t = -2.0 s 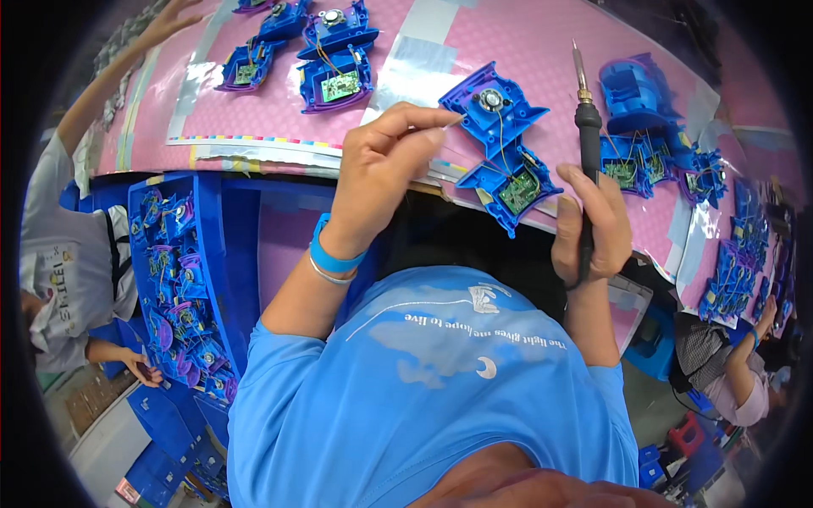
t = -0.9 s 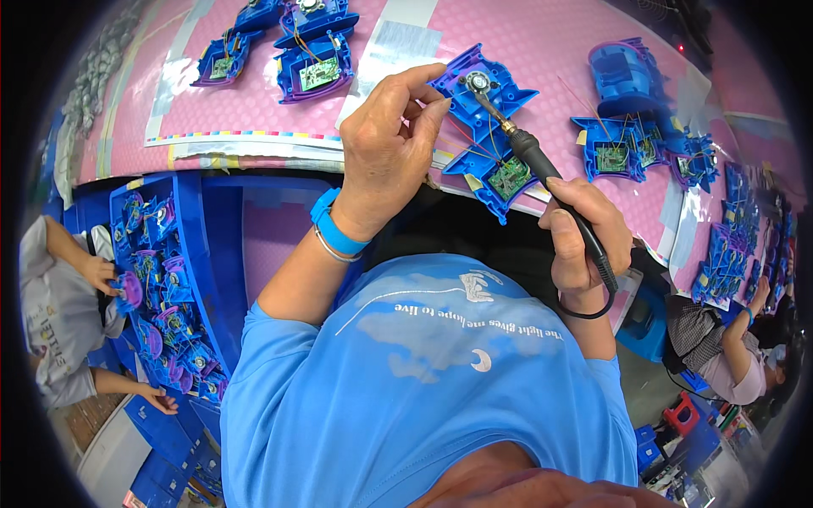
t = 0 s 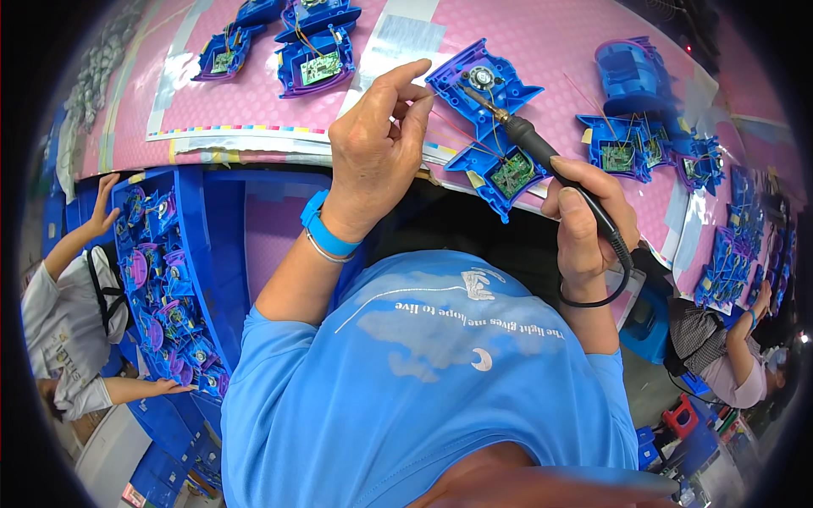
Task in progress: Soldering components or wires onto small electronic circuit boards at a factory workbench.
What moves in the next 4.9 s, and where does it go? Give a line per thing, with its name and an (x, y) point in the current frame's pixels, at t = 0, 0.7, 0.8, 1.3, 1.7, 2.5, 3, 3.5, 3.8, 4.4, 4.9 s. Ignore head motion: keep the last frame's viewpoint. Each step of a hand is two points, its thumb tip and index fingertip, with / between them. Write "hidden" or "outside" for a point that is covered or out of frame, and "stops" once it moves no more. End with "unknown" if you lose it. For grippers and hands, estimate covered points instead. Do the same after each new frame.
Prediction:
black soldering iron: (539, 149) (535, 147) (534, 147) (538, 146) (541, 145) (540, 146) (550, 151) (563, 157) (554, 151) (553, 149) (562, 150)
thin silver solder wire: (438, 93) (443, 90) (442, 90) (439, 137) (440, 135) (439, 130) (434, 158) (443, 151) (449, 147) (460, 139) (460, 138)
left hand: (429, 99)/(430, 65) (433, 97)/(433, 59) (432, 96)/(431, 57) (426, 124)/(445, 110) (439, 116)/(448, 106) (435, 117)/(441, 107) (432, 137)/(449, 118) (457, 141)/(471, 127) (452, 124)/(469, 105) stops
right hand: (563, 195)/(558, 156) (562, 195)/(555, 156) (561, 194)/(555, 155) (565, 194)/(559, 153) (567, 194)/(561, 153) (567, 198)/(561, 156) (577, 205)/(573, 163) (590, 207)/(585, 170) (583, 203)/(576, 161) (581, 200)/(576, 162) (589, 204)/(586, 164)

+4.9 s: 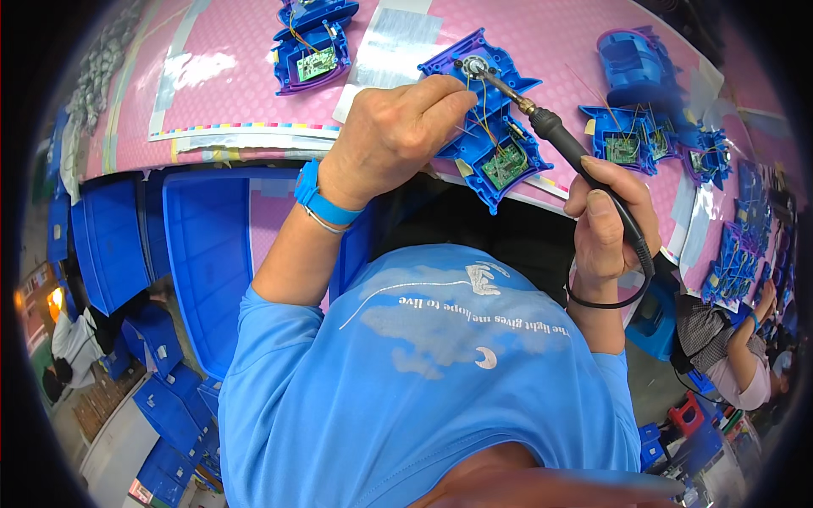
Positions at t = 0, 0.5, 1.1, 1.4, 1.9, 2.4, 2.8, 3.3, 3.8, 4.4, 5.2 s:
black soldering iron: (565, 142) (605, 150) (618, 164) (626, 175) (683, 167) (659, 147) (581, 129) (588, 143) (569, 154) stops
blue toy housing with circuit board and speaker: (488, 121) (495, 114) (495, 88) (379, 29) (283, 29) stops
blue toy housing with circuit board and speaker: (629, 107) (629, 107) (629, 107) (629, 107) (629, 107) (608, 119) (504, 116) (511, 114) stops
thin silver solder wire: (461, 131) hidden hidden hidden hidden hidden hidden (460, 62) (473, 73) (476, 79) (466, 72)
left hand: (458, 116)/(469, 98) (458, 143)/(483, 125) (441, 86)/(467, 91) (331, 24)/(351, 21) (331, 45)/(379, 35) (577, 64)/(589, 65) (460, 113)/(479, 100) (440, 61)/(454, 34) (466, 77)/(472, 41) (463, 87)/(473, 46) (452, 81)/(458, 40)
right hand: (593, 198)/(589, 156) (632, 209)/(632, 168) (642, 224)/(642, 181) (643, 228)/(645, 191) (653, 175)/(672, 162) (626, 160)/(651, 142) (546, 166)/(567, 139) (575, 193)/(583, 172) (582, 211)/(584, 175) (581, 201)/(580, 165) (587, 203)/(586, 170)

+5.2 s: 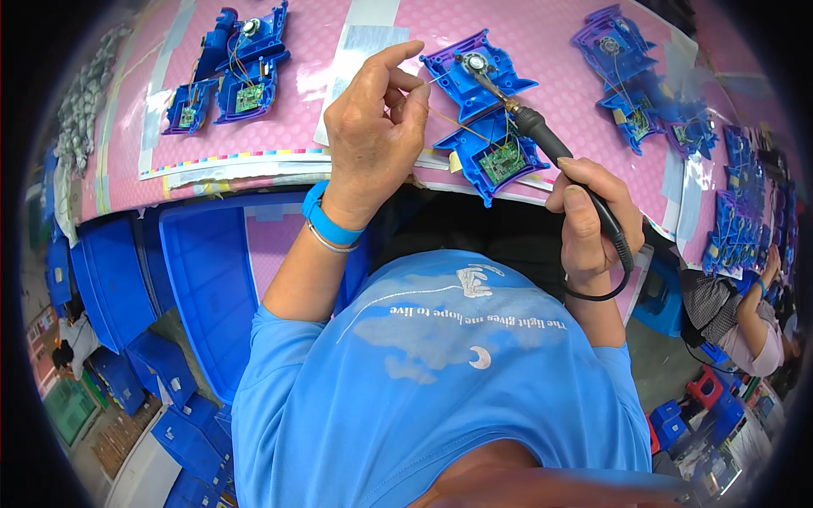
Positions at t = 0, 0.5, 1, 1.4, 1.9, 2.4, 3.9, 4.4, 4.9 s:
black soldering iron: (547, 141) (529, 126) (529, 124) (529, 124) (530, 123) (531, 121) (543, 126) (549, 131) (555, 136)
thin silver solder wire: (437, 79) (430, 79) (436, 74) (408, 118) (447, 135) (456, 110) (447, 108) (452, 126) (470, 124)
left hand: (424, 90)/(424, 48) (419, 88)/(420, 50) (423, 81)/(425, 41) (421, 114)/(427, 97) (429, 114)/(437, 101) (439, 103)/(441, 97) (437, 102)/(433, 96) (432, 122)/(452, 107) (458, 104)/(459, 98)
right hand: (572, 194)/(566, 160) (553, 169)/(546, 137) (552, 169)/(546, 134) (553, 168)/(546, 141) (556, 164)/(550, 130) (558, 161)/(549, 136) (572, 171)/(564, 140) unknown

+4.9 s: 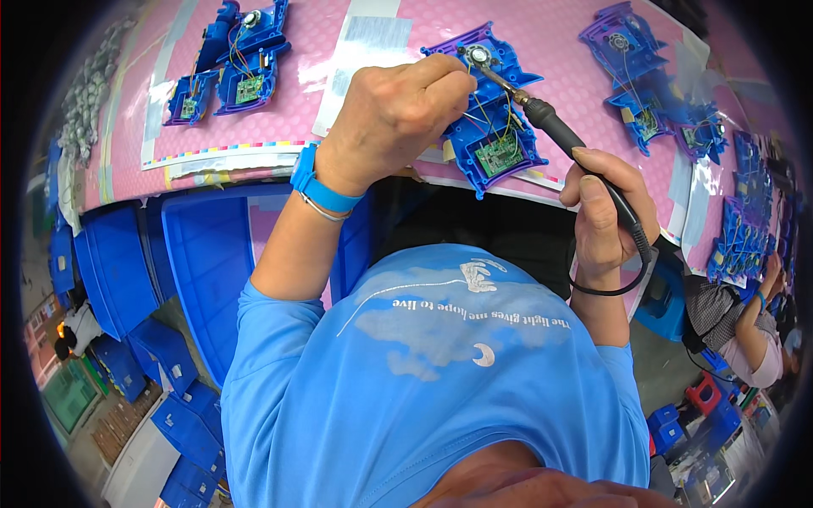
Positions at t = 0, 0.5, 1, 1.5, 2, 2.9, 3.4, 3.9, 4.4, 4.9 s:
black soldering iron: (559, 132) (564, 133) (559, 133) (558, 136) (554, 134) (576, 134) (616, 139) (652, 159) (671, 175) (700, 150)
blue toy housing with circuit board and speaker: (486, 108) (486, 108) (486, 108) (486, 108) (486, 108) (486, 108) (503, 99) (539, 97) (293, 44) (250, 49)
left hand: (460, 97)/(460, 91) (457, 96)/(463, 89) (461, 98)/(462, 90) (453, 97)/(463, 86) (453, 98)/(462, 86) (454, 96)/(460, 82) (457, 123)/(479, 105) (500, 95)/(528, 93) (252, 52)/(269, 40) (564, 141)/(598, 135)
right hand: (587, 182)/(581, 151) (590, 183)/(585, 152) (583, 185)/(578, 153) (572, 190)/(572, 165) (571, 187)/(570, 162) (594, 193)/(592, 159) (632, 199)/(634, 165) (666, 220)/(667, 186) (674, 225)/(677, 192) (685, 181)/(692, 162)

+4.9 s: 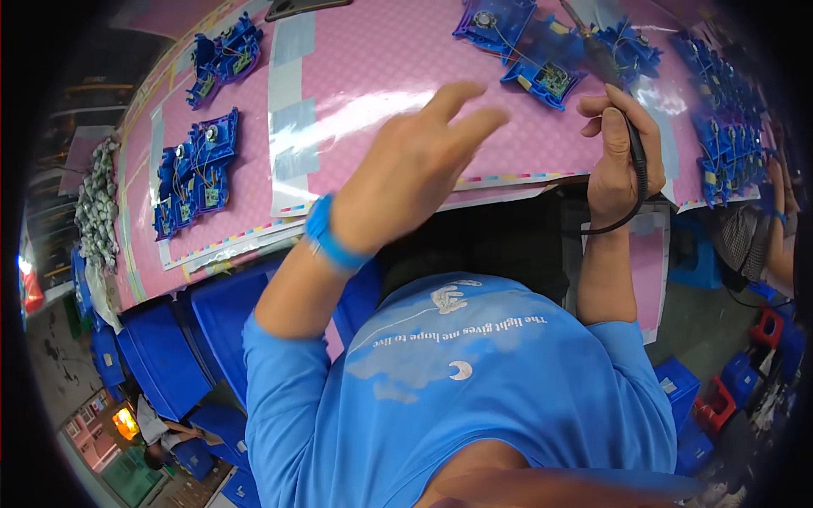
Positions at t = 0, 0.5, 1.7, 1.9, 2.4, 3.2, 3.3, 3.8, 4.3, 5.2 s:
black soldering iron: (606, 70) (606, 92) (468, 142) (468, 150) (472, 151) (470, 146) (474, 143) (449, 142) (448, 143) (453, 138)
blue toy housing with circuit board and speaker: (518, 51) (490, 69) (412, 141) stops
thin silver solder wire: hidden hidden (369, 116) (372, 121) (373, 122) (374, 120) (357, 118) (364, 122) (366, 119) (387, 160)
left hand: (468, 141)/(490, 119) (465, 97)/(474, 80) (359, 129)/(348, 98) (364, 130)/(351, 99) (366, 130)/(353, 100) (368, 129)/(353, 98) (354, 130)/(341, 99) (359, 130)/(346, 99) (360, 127)/(343, 92) (378, 152)/(375, 135)
right hand: (607, 111)/(605, 88) (604, 138)/(605, 113) (498, 190)/(484, 165) (503, 195)/(488, 168) (502, 197)/(493, 176) (501, 196)/(491, 172) (506, 198)/(496, 173) (482, 182)/(471, 161) stops

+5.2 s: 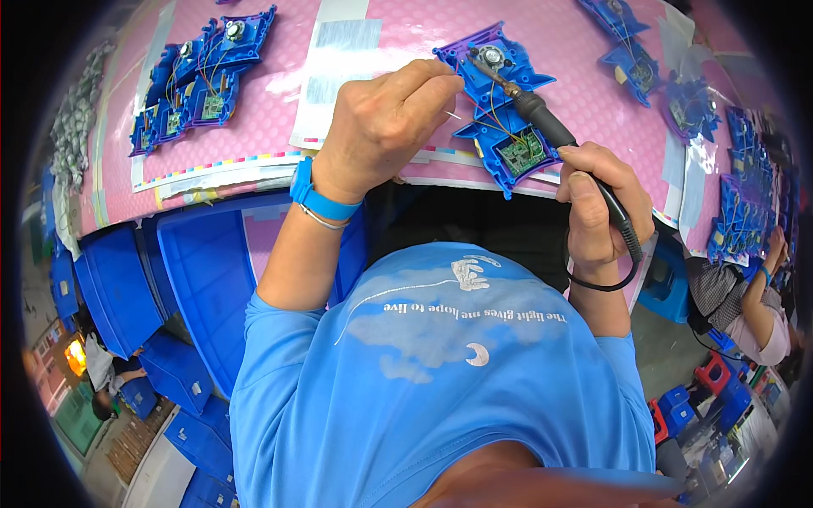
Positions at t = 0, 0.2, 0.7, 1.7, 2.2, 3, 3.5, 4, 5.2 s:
black soldering iron: (547, 124) (547, 123) (543, 124) (569, 132) (569, 141) (570, 134) (583, 134) (654, 134) (688, 123)
blue toy housing with circuit board and speaker: (502, 108) (502, 108) (502, 108) (502, 108) (502, 108) (502, 108) (502, 108) (500, 109) (168, 61)
thin silver solder wire: (453, 116) (454, 110) (453, 107) hidden hidden (475, 117) (472, 113) (450, 134) hidden
left hand: (443, 103)/(454, 85) (449, 104)/(455, 83) (452, 105)/(452, 84) (447, 130)/(463, 119) (465, 113)/(477, 101) (469, 99)/(478, 85) (469, 98)/(476, 87) (443, 139)/(469, 122) (579, 110)/(624, 109)
right hand: (567, 178)/(565, 155) (568, 177)/(566, 154) (567, 175)/(564, 149) (592, 192)/(586, 162) (595, 200)/(589, 166) (595, 192)/(588, 160) (610, 204)/(604, 161) (674, 205)/(672, 161) (666, 143)/(682, 127)

